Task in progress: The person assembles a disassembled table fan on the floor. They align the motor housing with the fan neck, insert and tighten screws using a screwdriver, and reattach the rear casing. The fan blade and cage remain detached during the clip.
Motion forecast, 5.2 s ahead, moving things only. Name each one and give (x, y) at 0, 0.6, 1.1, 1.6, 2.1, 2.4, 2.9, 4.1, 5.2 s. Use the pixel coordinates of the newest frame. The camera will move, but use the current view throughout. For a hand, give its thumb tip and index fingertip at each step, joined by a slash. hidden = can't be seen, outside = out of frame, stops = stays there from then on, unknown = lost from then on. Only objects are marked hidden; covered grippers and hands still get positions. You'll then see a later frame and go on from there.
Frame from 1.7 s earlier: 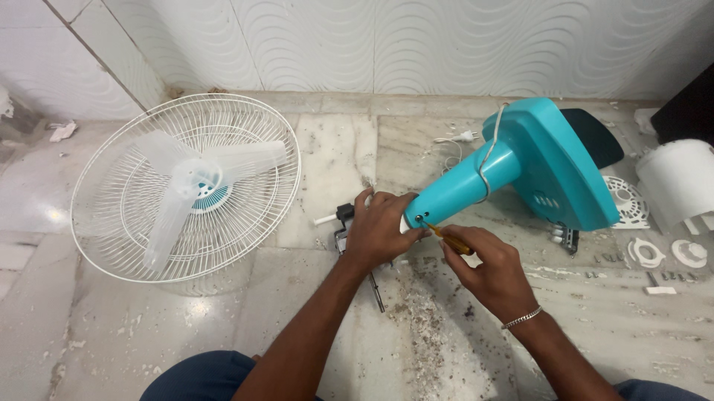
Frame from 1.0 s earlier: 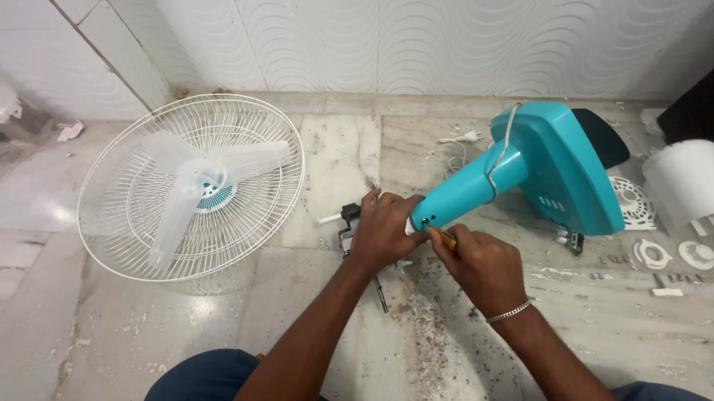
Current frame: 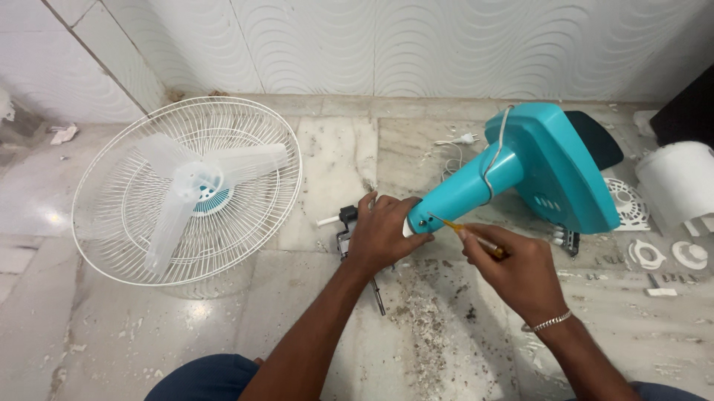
teal fan stand with motor: (503, 169) (504, 168) (505, 170) (505, 169) (482, 158) (484, 158) (486, 159) (490, 173) (497, 170)
yellow screwdriver: (474, 237) (453, 241) (438, 239) (453, 255) (524, 242) (501, 302) (498, 314) (497, 307) (497, 307)
left hand: (430, 242)/(418, 204) (430, 242)/(419, 203) (431, 240)/(418, 202) (428, 239)/(418, 201) (424, 229)/(404, 197) (434, 245)/(406, 198) (426, 247)/(409, 202) (413, 238)/(402, 188) (420, 182)/(396, 149)
right hand: (466, 240)/(466, 228) (454, 252)/(451, 234) (441, 255)/(435, 237) (434, 246)/(442, 236) (502, 247)/(517, 241) (486, 311)/(507, 307) (480, 308)/(502, 312) (556, 214)/(594, 194) (648, 204)/(665, 204)

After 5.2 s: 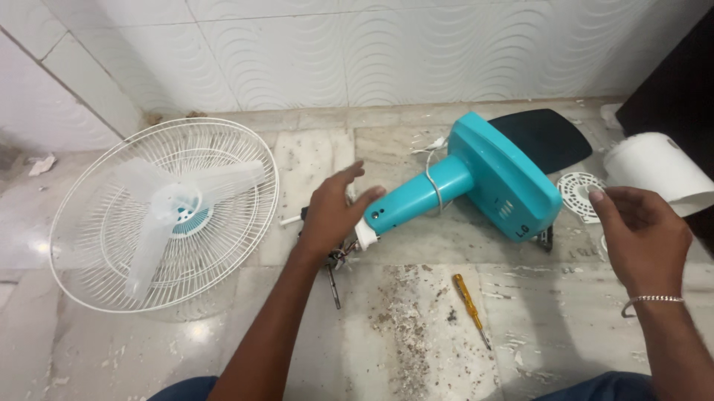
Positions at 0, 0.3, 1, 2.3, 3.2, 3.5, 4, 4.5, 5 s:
white wing-knob screw: (627, 279) (627, 279) (627, 279) (493, 211) (385, 214) (363, 194) (372, 200) (381, 203) (374, 203)
left hand: (383, 192)/(359, 163) (397, 197)/(383, 171) (422, 205)/(415, 174) (377, 200)/(375, 185) (387, 211)/(391, 203) (365, 196)/(365, 181) (375, 205)/(370, 195) (382, 212)/(383, 201) (374, 215)/(391, 209)
right hand: (595, 199)/(611, 197) (608, 207)/(621, 206) (646, 250)/(652, 247) (507, 223)/(507, 212) (483, 217)/(482, 211) (531, 201)/(548, 180) (516, 200)/(531, 170) stops

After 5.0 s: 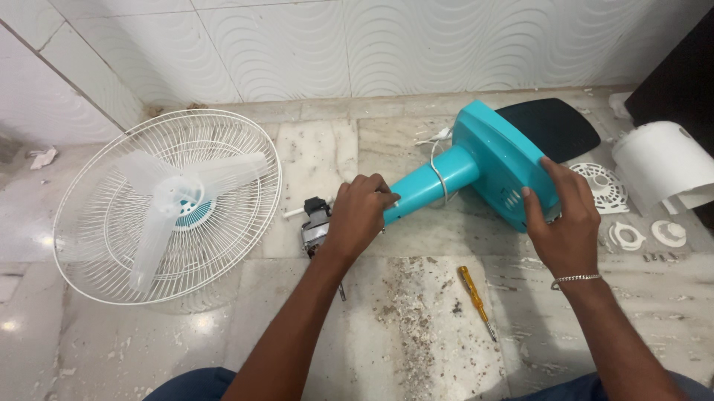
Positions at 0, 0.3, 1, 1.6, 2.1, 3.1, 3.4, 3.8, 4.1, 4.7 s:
left hand: (381, 204)/(399, 198) (386, 206)/(380, 169) (400, 204)/(389, 190) (393, 201)/(386, 186) (386, 203)/(393, 192) (395, 191)/(367, 191) (401, 204)/(374, 197) (400, 209)/(379, 193) (376, 214)/(396, 196) (386, 187)/(363, 187)
right hand: (526, 191)/(543, 160) (527, 192)/(547, 161) (498, 203)/(519, 163) (495, 206)/(518, 165) (494, 207)/(518, 166) (497, 206)/(529, 163) (499, 204)/(529, 163) (499, 204)/(528, 164) (500, 205)/(528, 165) (513, 197)/(538, 163)

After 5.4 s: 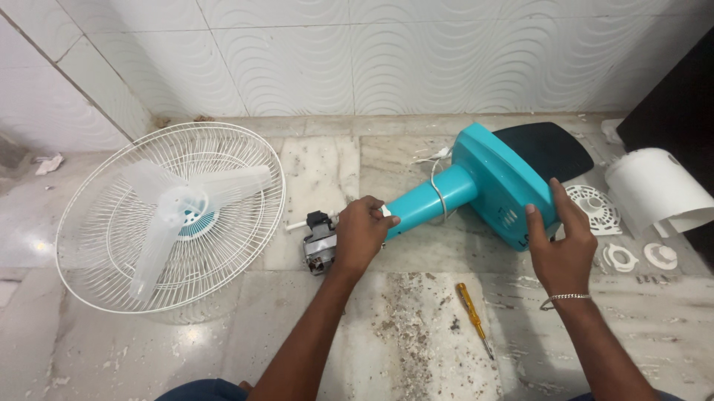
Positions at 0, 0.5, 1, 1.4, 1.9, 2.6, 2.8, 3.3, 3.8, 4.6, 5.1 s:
left hand: (396, 222)/(382, 211) (374, 225)/(394, 193) (394, 204)/(375, 201) (398, 218)/(388, 209) (399, 218)/(380, 206) (391, 216)/(392, 189) (377, 194)/(370, 185) (374, 191)/(368, 190) (367, 198)/(358, 171) (398, 218)/(390, 210) (381, 224)/(397, 215)
right hand: (530, 209)/(553, 182) (530, 211)/(553, 182) (530, 210)/(555, 181) (559, 201)/(563, 180) stops

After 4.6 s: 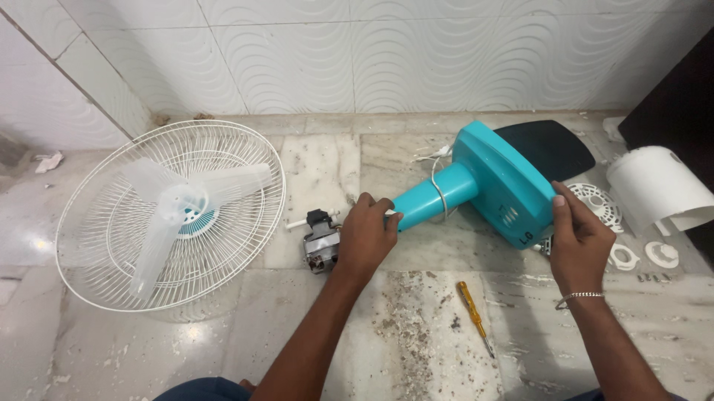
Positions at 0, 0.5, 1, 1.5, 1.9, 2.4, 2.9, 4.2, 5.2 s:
left hand: (399, 216)/(390, 208) (382, 222)/(397, 214) (392, 209)/(387, 201) (391, 214)/(388, 209) (394, 218)/(392, 209) (381, 219)/(391, 203) (386, 200)/(372, 196) (379, 211)/(385, 191) (391, 220)/(388, 197)
right hand: (557, 200)/(557, 186) (558, 201)/(556, 186) (556, 201)/(562, 184) (515, 211)/(524, 181) (518, 210)/(523, 187) stops

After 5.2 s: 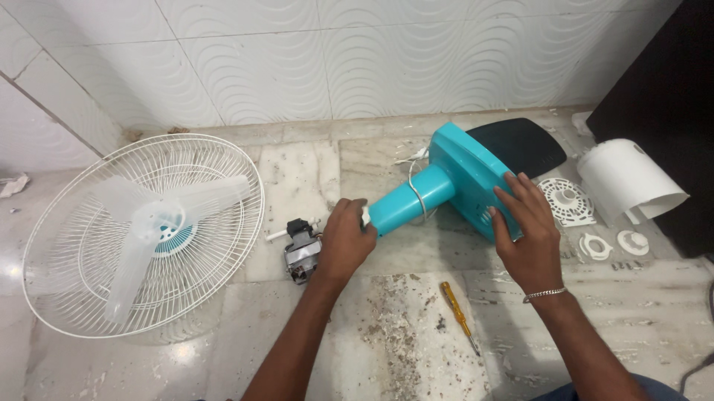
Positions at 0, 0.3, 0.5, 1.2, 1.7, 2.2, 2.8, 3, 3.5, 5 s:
left hand: (368, 225)/(364, 202) (359, 230)/(374, 216) (355, 223)/(370, 202) (377, 220)/(353, 220) (355, 233)/(372, 207) (376, 215)/(351, 216) (356, 227)/(373, 212) (360, 220)/(369, 201) (357, 229)/(377, 214) (356, 210)/(352, 219)
right hand: (493, 211)/(494, 190) (492, 211)/(494, 190) (492, 211)/(494, 189) (492, 212)/(493, 191) (492, 213)/(494, 192) (491, 212)/(492, 193) (490, 213)/(490, 197) (490, 214)/(490, 199) (490, 213)/(489, 202) (488, 214)/(487, 205)

